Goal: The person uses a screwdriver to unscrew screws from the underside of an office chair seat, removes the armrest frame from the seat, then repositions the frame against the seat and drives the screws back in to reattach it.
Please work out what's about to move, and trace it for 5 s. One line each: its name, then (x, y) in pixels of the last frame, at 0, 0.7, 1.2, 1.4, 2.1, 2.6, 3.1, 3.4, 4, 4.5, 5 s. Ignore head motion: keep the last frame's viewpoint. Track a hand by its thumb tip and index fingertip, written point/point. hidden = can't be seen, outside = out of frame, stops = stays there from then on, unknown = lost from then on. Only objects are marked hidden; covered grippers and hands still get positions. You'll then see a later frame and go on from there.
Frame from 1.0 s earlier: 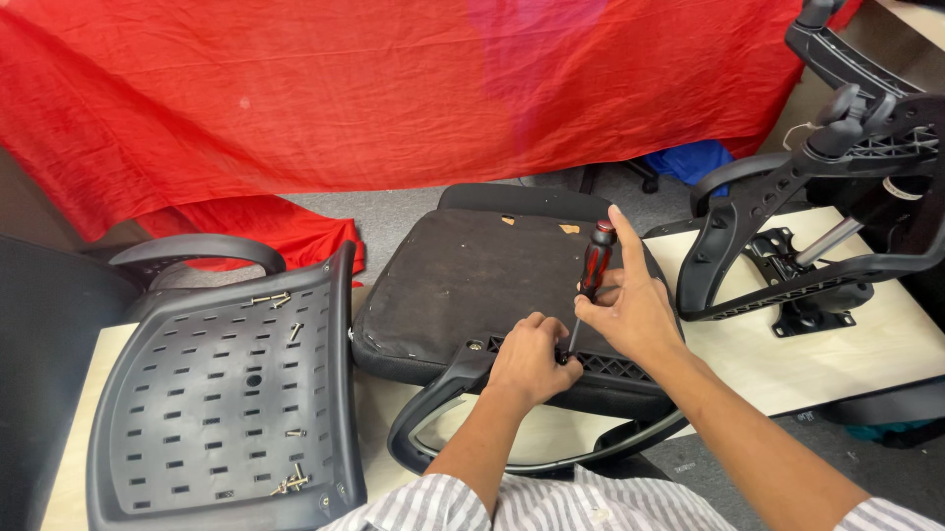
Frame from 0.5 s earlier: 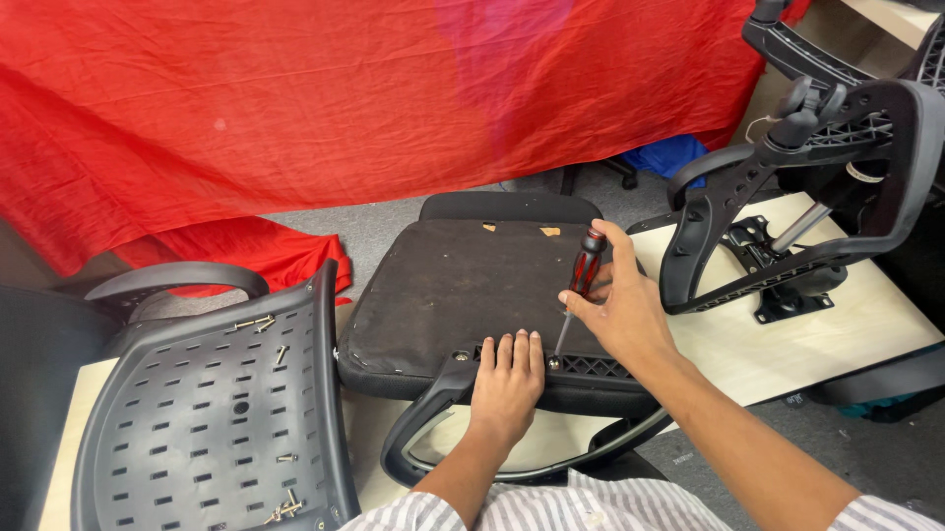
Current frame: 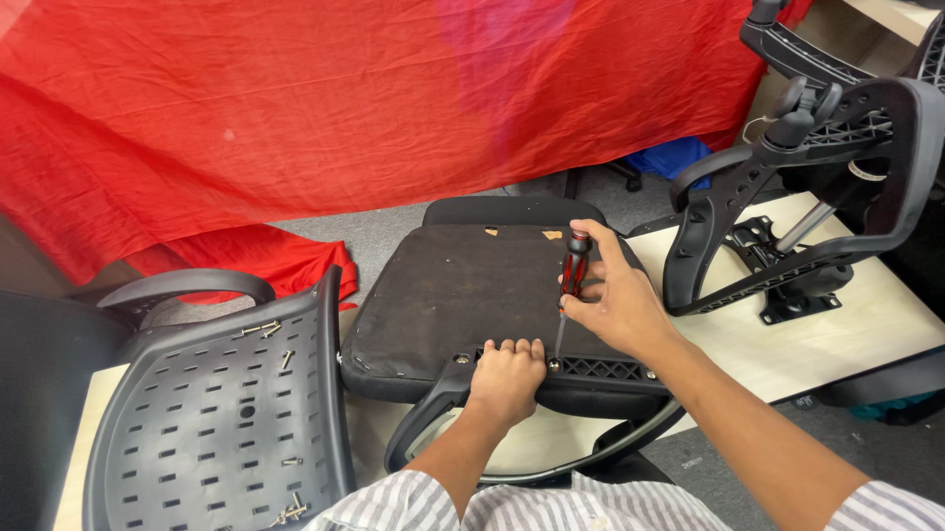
red and black screwdriver: (570, 285) (569, 287) (566, 290) (566, 293) (562, 299) (559, 299) (558, 297) (552, 296) (564, 293) stops
right hand: (566, 307)/(579, 227) (578, 253)/(571, 223) (561, 254)/(563, 231) (566, 264)/(557, 251) (556, 286)/(572, 281) (550, 299)/(571, 284) (562, 286)/(567, 277) (569, 285)/(543, 287) (579, 278)/(567, 278) (585, 273)/(562, 282) (582, 286)/(587, 268)

